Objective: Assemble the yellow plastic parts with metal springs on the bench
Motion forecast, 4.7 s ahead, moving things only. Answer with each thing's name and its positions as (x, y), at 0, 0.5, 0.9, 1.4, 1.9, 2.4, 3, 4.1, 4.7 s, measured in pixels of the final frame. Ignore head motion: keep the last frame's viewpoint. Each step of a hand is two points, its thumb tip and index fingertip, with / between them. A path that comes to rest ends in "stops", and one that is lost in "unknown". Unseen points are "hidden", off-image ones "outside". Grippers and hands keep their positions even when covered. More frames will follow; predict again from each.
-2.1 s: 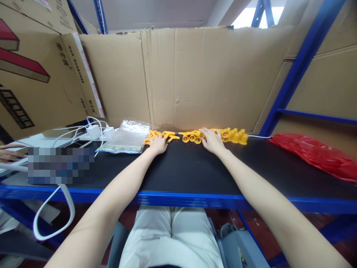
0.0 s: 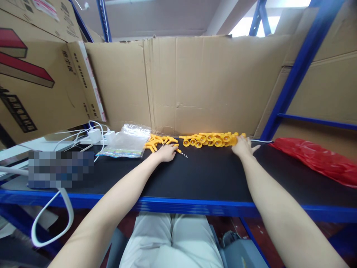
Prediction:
yellow plastic corkscrew sleeve: hidden (233, 149) (219, 150) (207, 148) (204, 149) (196, 151) (195, 151) (195, 146) (195, 144)
right hand: (235, 146)/(235, 137) (232, 142)/(235, 139) (216, 144)/(215, 145) (204, 153)/(208, 151) (205, 154)/(204, 147) (199, 155)/(196, 148) (198, 154)/(194, 148) (197, 149)/(193, 144) (196, 147)/(193, 143)

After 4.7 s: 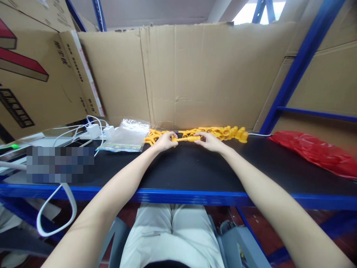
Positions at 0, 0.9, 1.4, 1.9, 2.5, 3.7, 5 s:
right hand: (195, 141)/(192, 137) (193, 142)/(193, 139) (195, 135)/(195, 141) (196, 133)/(198, 142) (195, 135)/(197, 141) (194, 137)/(194, 141) (195, 136)/(197, 135)

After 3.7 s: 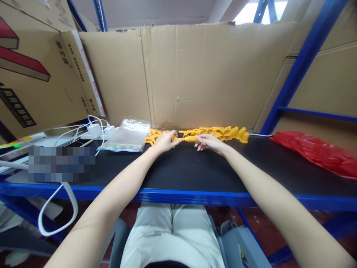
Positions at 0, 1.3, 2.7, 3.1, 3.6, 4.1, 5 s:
yellow T-handle corkscrew: (179, 139) (180, 136) (195, 131) (194, 130) (194, 130) hidden hidden
yellow plastic corkscrew sleeve: (191, 138) (191, 136) (204, 129) (203, 130) (203, 130) hidden hidden
yellow T-handle corkscrew: hidden hidden (173, 135) (173, 135) (173, 136) (176, 145) (178, 146)
left hand: (181, 140)/(177, 137) (178, 143)/(179, 134) (169, 145)/(172, 144) (169, 144)/(169, 141) (171, 144)/(172, 144) (177, 147)/(180, 149) (174, 145)/(174, 144)
right hand: (195, 138)/(195, 141) (195, 136)/(198, 135) (196, 133)/(194, 130) (196, 139)/(192, 128) (226, 124)/(227, 115) (240, 140)/(239, 138) (238, 136)/(239, 135)

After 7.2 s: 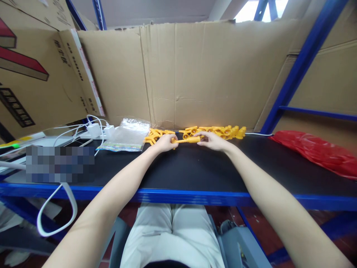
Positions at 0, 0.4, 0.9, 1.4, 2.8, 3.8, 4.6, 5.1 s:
yellow T-handle corkscrew: (179, 141) (179, 139) (179, 139) (179, 139) (180, 139) (180, 136) (213, 122) (221, 128)
yellow plastic corkscrew sleeve: (194, 140) (193, 139) (192, 139) (191, 138) (191, 138) (191, 135) (221, 127) (230, 131)
left hand: (177, 144)/(177, 142) (176, 142)/(177, 138) (176, 143)/(177, 137) (178, 142)/(176, 136) (180, 142)/(177, 137) (179, 142)/(178, 133) (176, 143)/(176, 138) (176, 144)/(176, 140)
right hand: (198, 144)/(193, 138) (197, 134)/(193, 136) (196, 133)/(196, 143) (194, 139)/(194, 137) (194, 139)/(195, 140) (195, 135)/(198, 134) (220, 131)/(221, 126) (217, 137)/(217, 127)

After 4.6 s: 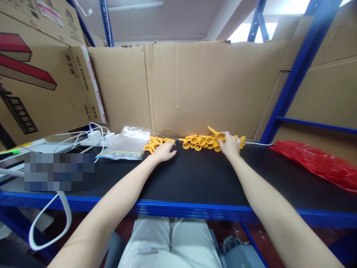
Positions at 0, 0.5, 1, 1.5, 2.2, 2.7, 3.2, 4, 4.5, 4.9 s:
yellow T-handle corkscrew: (213, 131) (220, 137) hidden hidden hidden hidden hidden hidden hidden hidden
yellow plastic corkscrew sleeve: (220, 136) (229, 140) hidden hidden hidden hidden hidden hidden hidden hidden
yellow T-handle corkscrew: hidden hidden hidden hidden hidden hidden hidden hidden (167, 147) (167, 154)
left hand: (176, 151)/(176, 146) (176, 152)/(176, 148) (175, 152)/(175, 149) (169, 149)/(172, 147) (158, 150)/(162, 148) (159, 151)/(163, 149) (159, 149)/(163, 147) (163, 150)/(165, 151) (166, 135)/(166, 135) (178, 141)/(176, 146)
right hand: (220, 140)/(221, 135) (217, 146)/(217, 136) (219, 141)/(223, 141) (220, 145)/(222, 148) (221, 147)/(220, 148) (221, 147)/(219, 147) (220, 147)/(219, 144) (219, 146)/(218, 144) (220, 144)/(218, 143) (219, 143)/(217, 142)

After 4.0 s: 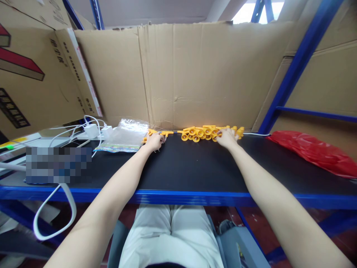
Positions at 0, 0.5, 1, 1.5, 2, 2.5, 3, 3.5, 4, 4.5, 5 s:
yellow T-handle corkscrew: hidden (165, 139) (166, 146) (174, 148) (174, 148) (174, 148) (178, 147) (177, 148) (176, 148) (176, 139) (176, 139)
yellow plastic corkscrew sleeve: hidden hidden hidden hidden (239, 134) (239, 134) (239, 134) (239, 134) (239, 134) (241, 133) (242, 125)
left hand: (161, 142)/(164, 143) (164, 127)/(164, 127) (176, 133)/(175, 138) (174, 139)/(173, 141) unknown
right hand: (217, 137)/(217, 135) (218, 135)/(216, 134) (218, 134)/(215, 134) (216, 134)/(214, 133) (216, 134)/(213, 134) (216, 134)/(214, 134) (243, 137)/(241, 134) (233, 141)/(233, 139) (232, 139)/(233, 136) (234, 140)/(236, 137) (237, 129)/(243, 124)

